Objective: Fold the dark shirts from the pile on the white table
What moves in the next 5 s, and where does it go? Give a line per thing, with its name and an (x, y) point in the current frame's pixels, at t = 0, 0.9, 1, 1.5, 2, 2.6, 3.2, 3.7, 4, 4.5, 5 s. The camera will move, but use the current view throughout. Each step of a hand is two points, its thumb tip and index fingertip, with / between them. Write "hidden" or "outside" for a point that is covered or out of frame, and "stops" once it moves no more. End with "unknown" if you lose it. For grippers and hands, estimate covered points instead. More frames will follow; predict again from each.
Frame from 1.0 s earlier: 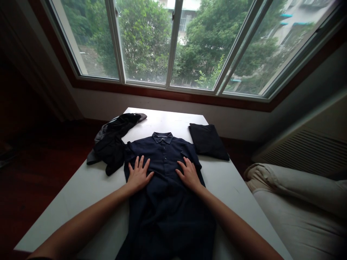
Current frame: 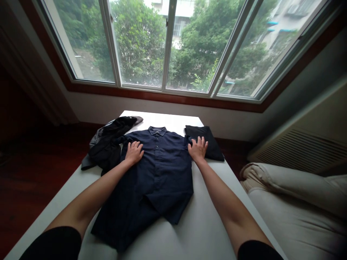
left hand: (145, 151)/(145, 146) (196, 223)/(193, 226) (205, 242)/(204, 245) (173, 183)/(175, 177) (172, 209)/(178, 191) (169, 209)/(176, 194) (169, 209)/(176, 193) (169, 203)/(176, 189) (170, 206)/(177, 190) (134, 143)/(128, 138) unknown
right hand: (190, 145)/(191, 141) (196, 147)/(196, 141) (197, 147)/(197, 141) (192, 146)/(193, 142) (194, 142)/(198, 141) (193, 145)/(196, 146) (173, 144)/(173, 146) (174, 146)/(177, 142) stops

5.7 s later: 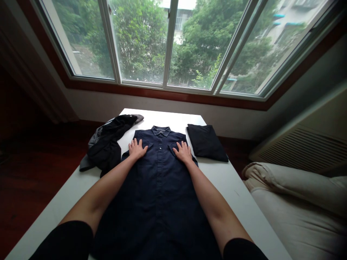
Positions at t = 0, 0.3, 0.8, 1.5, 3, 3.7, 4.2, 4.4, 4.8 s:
navy button-up shirt: (159, 179) (158, 176) (158, 173) (157, 178) (157, 178) (158, 177) (158, 178) (157, 178) (150, 181)
left hand: (147, 146)/(141, 140) (146, 144)/(140, 138) (146, 140)/(140, 134) (133, 153)/(130, 146) outside/(222, 249) (211, 246)/(204, 234) (194, 233)/(191, 231) (178, 227)/(175, 229) (158, 245)/(154, 249)

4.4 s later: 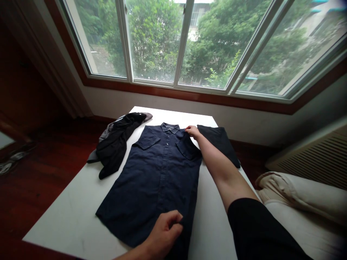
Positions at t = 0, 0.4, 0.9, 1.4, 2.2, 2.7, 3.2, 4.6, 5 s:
navy button-up shirt: (162, 177) (155, 179) (153, 179) (153, 177) (153, 177) (153, 177) (158, 179) (160, 182) (165, 179)
left hand: (180, 228)/(177, 230) (159, 243)/(155, 245) (152, 222)/(163, 207) (152, 229)/(161, 223) (184, 249)/(200, 239) (170, 247)/(186, 230) (193, 253)/(204, 231) unknown
right hand: (185, 132)/(185, 131) (176, 128)/(175, 126) (172, 133)/(171, 133) (169, 136)/(170, 132) (169, 137)/(172, 132) (168, 147)/(170, 140) (169, 151)/(169, 143) outside/(122, 248) (142, 241)/(148, 245)

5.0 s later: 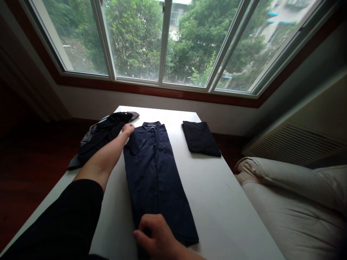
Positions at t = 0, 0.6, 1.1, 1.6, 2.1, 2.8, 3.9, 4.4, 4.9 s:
navy button-up shirt: (155, 175) (159, 175) (160, 175) (161, 176) (161, 177) (161, 177) (161, 178) (160, 178) (158, 177)
left hand: (137, 128)/(136, 128) (150, 129)/(150, 129) (151, 132)/(152, 129) (154, 150)/(158, 146) (153, 146)/(157, 146) (156, 146)/(156, 145) (156, 149)/(156, 146) (156, 149)/(156, 145) (156, 150)/(154, 142)
right hand: (135, 238)/(141, 241) (159, 229)/(159, 238) (163, 231)/(164, 241) (162, 236)/(159, 243) (157, 228)/(155, 228) (164, 220)/(162, 208) (140, 221)/(140, 203) outside/(131, 238) (168, 223)/(162, 201)

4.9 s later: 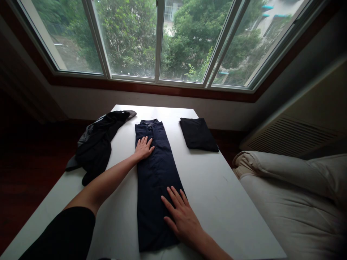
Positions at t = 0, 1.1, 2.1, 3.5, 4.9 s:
navy button-up shirt: (157, 174) (154, 174) (154, 176) (153, 175) (150, 191)
left hand: (154, 147)/(152, 139) (148, 138)/(145, 132) (154, 163)/(157, 153) (128, 225)/(144, 211) (126, 182)/(139, 194)
right hand: (168, 218)/(161, 197) (169, 219)/(164, 202) (192, 231)/(177, 221) (166, 228)/(155, 227) (182, 189)/(173, 190)

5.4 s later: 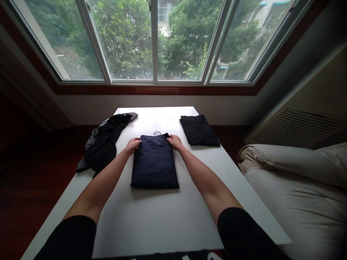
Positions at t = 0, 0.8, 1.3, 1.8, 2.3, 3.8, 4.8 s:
left hand: (146, 138)/(143, 139) (140, 148)/(137, 142) (140, 168)/(140, 163) (132, 185)/(135, 179) (130, 189)/(132, 191) (162, 175)/(165, 162) (161, 172)/(163, 163)
right hand: (167, 138)/(167, 138) (159, 143)/(159, 140) (155, 145)/(155, 140) (142, 148)/(141, 141) (142, 150)/(141, 143) (175, 178)/(172, 178) (176, 181)/(174, 186)

